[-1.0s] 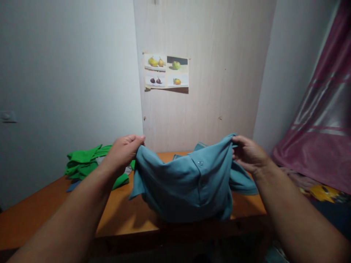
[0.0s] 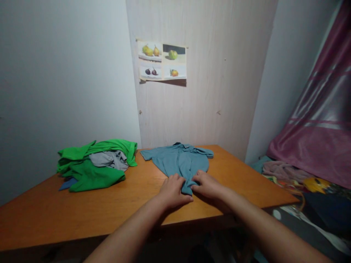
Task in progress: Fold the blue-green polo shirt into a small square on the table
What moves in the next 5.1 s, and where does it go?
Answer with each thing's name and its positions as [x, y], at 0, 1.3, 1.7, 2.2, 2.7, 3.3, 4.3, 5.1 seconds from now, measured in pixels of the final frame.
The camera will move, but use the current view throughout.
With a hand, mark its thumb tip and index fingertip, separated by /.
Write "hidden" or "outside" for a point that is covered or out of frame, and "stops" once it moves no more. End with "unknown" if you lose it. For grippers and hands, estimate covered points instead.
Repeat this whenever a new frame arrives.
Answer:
blue-green polo shirt: [181, 164] [180, 167] [183, 164] [182, 172] [179, 153] [179, 164] [182, 197] [182, 197]
left hand: [191, 199]/[186, 187] [161, 192]/[156, 183] [153, 178]/[153, 181] [132, 185]/[129, 190] [142, 134]/[142, 136] [134, 173]/[134, 176] [132, 195]/[132, 200] [165, 182]/[162, 184]
right hand: [192, 187]/[195, 187] [212, 165]/[212, 166] [225, 165]/[222, 163] [229, 178]/[226, 178] [216, 127]/[216, 126] [234, 162]/[233, 160] [233, 179]/[230, 183] [220, 167]/[224, 173]

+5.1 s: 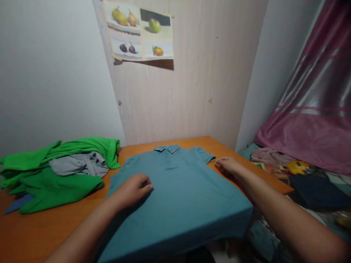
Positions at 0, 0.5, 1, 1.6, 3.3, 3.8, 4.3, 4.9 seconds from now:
blue-green polo shirt: [175, 199] [177, 193] [176, 193] hidden [176, 192] [177, 191] [175, 190] [173, 191]
left hand: [153, 186]/[150, 188] [158, 181]/[157, 179] stops
right hand: [214, 160]/[218, 167] [210, 146]/[210, 148] [217, 140]/[216, 140] unknown

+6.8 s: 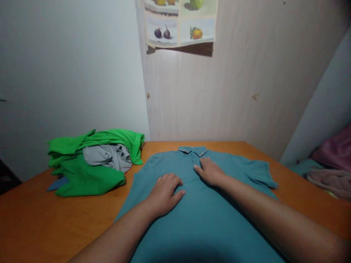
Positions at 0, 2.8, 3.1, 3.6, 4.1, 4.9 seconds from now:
blue-green polo shirt: [196, 203] hidden [195, 208] [195, 207] [198, 205] [197, 195]

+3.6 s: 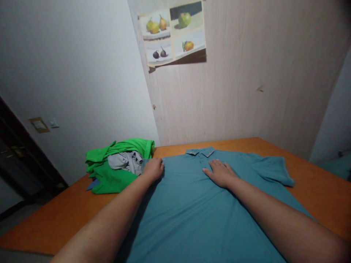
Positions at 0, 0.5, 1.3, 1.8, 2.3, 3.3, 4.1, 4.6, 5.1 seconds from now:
blue-green polo shirt: [204, 205] [207, 203] [207, 194] [205, 187] [201, 182] [204, 185] stops
left hand: [164, 165]/[162, 165] [177, 163]/[173, 161] [186, 155]/[185, 155] [184, 151]/[184, 153] [185, 150]/[185, 153] [184, 151]/[184, 152] [192, 153]/[192, 150] [191, 151]/[190, 146] [188, 148]/[188, 145]
right hand: [204, 170]/[210, 163] [204, 170]/[210, 163] [204, 169]/[210, 163] [204, 170]/[211, 163] [198, 152]/[198, 151] [193, 149]/[194, 148] [205, 146]/[208, 147] [198, 150]/[202, 150] [201, 148]/[202, 147]

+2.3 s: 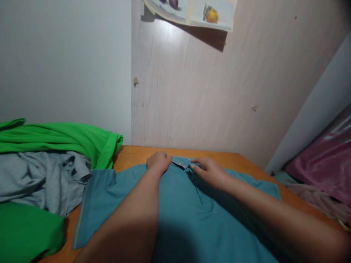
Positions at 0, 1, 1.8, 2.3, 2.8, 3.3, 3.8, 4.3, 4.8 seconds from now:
left hand: [168, 158]/[167, 161] [167, 159]/[165, 160] [178, 164]/[177, 160] [177, 160]/[175, 153] [175, 156]/[174, 151] [175, 157]/[172, 157] [175, 155]/[174, 152] [186, 164]/[180, 157] [185, 160]/[181, 155]
right hand: [191, 167]/[189, 163] [178, 158]/[179, 156] [193, 156]/[197, 158] [186, 161]/[192, 162] [189, 158]/[192, 157] [187, 157]/[189, 158] [185, 156]/[187, 157] [204, 140]/[203, 145] [195, 152]/[196, 154]

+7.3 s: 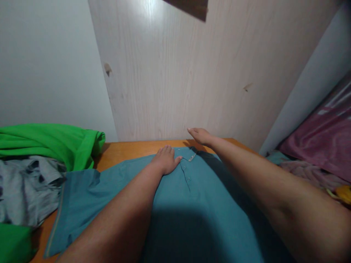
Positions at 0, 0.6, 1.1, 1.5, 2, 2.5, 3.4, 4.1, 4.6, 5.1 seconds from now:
left hand: [182, 157]/[174, 151] [182, 156]/[174, 150] [181, 156]/[174, 150] [182, 157]/[174, 146] [181, 158]/[171, 155] [145, 166]/[135, 162] [169, 167]/[160, 157] [194, 184]/[186, 169] [176, 190]/[163, 171] [145, 217]/[136, 187]
right hand: [187, 129]/[188, 134] [206, 162]/[212, 156] [202, 162]/[209, 155] [201, 165]/[208, 157] stops

